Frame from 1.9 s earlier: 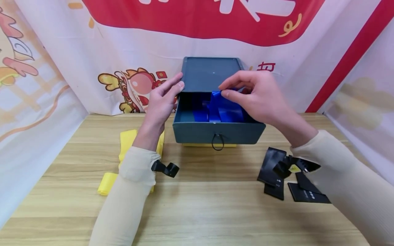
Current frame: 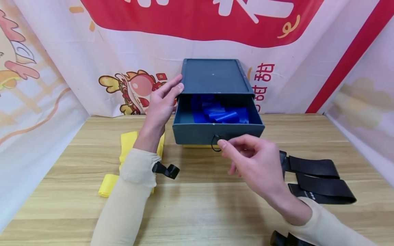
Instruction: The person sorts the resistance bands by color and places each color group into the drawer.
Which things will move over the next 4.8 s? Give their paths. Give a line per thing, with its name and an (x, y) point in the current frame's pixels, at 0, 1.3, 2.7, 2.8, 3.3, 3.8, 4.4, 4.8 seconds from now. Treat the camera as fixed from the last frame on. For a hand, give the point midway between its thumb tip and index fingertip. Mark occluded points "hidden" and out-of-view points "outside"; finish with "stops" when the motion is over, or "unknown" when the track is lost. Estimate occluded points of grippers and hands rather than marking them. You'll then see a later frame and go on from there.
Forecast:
dark teal drawer with loop pull: (218, 128) (218, 120) (215, 104) stops
right hand: (218, 144) (215, 133) (213, 111) (212, 111) (212, 110) (215, 110) (213, 129) (211, 131)

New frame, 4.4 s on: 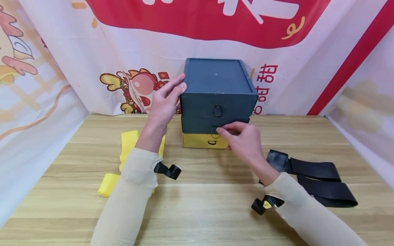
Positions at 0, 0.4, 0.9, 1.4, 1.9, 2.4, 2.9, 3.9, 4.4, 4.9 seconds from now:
dark teal drawer with loop pull: (214, 125) (214, 125) (216, 128) (216, 134) (216, 138) (218, 141) (218, 144) stops
right hand: (216, 130) (213, 131) (214, 137) (215, 148) (215, 154) (217, 159) (217, 165) (216, 168) (219, 166) (260, 145)

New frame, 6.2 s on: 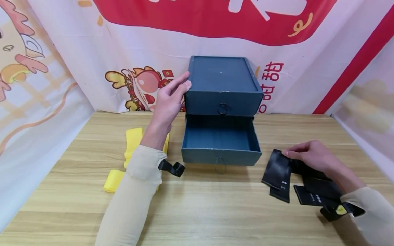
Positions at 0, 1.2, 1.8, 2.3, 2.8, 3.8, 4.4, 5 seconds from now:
black resistance band: (278, 174) (281, 135) (284, 115) (267, 106) (244, 126) (239, 136) stops
right hand: (281, 150) (288, 115) (298, 89) (283, 76) (252, 104) (241, 121) stops

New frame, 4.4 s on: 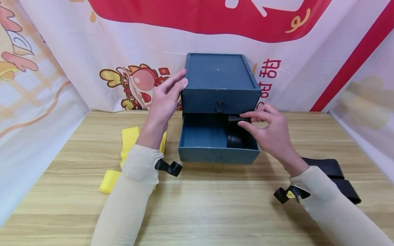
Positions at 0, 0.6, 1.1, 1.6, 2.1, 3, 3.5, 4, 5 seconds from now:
black resistance band: (323, 167) (323, 167) (323, 167) (323, 167) (323, 167) (323, 167) (323, 167) (320, 163) (312, 151)
right hand: (238, 120) (238, 119) (242, 117) (271, 116) (307, 125) (334, 158) (333, 163) unknown

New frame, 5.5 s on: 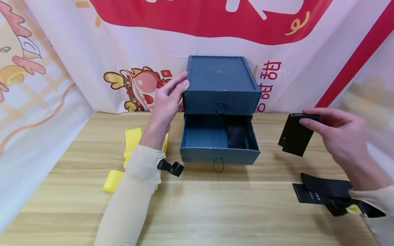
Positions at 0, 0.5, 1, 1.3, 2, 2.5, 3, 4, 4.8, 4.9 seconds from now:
black resistance band: (297, 134) (282, 122) (268, 108) (247, 118) (226, 130) (224, 134) (224, 136) stops
right hand: (300, 115) (287, 97) (274, 81) (252, 91) (225, 115) (222, 123) (222, 126) (220, 127) (225, 123) (226, 123)

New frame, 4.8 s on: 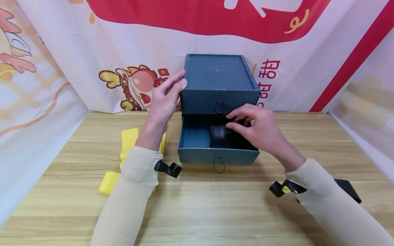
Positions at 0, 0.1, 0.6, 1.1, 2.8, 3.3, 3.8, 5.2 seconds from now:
black resistance band: (348, 189) (348, 189) (348, 189) (348, 189) (348, 189) (326, 191) hidden (291, 145)
right hand: (224, 123) (225, 123) (244, 118) (285, 123) (345, 187) (345, 187) unknown

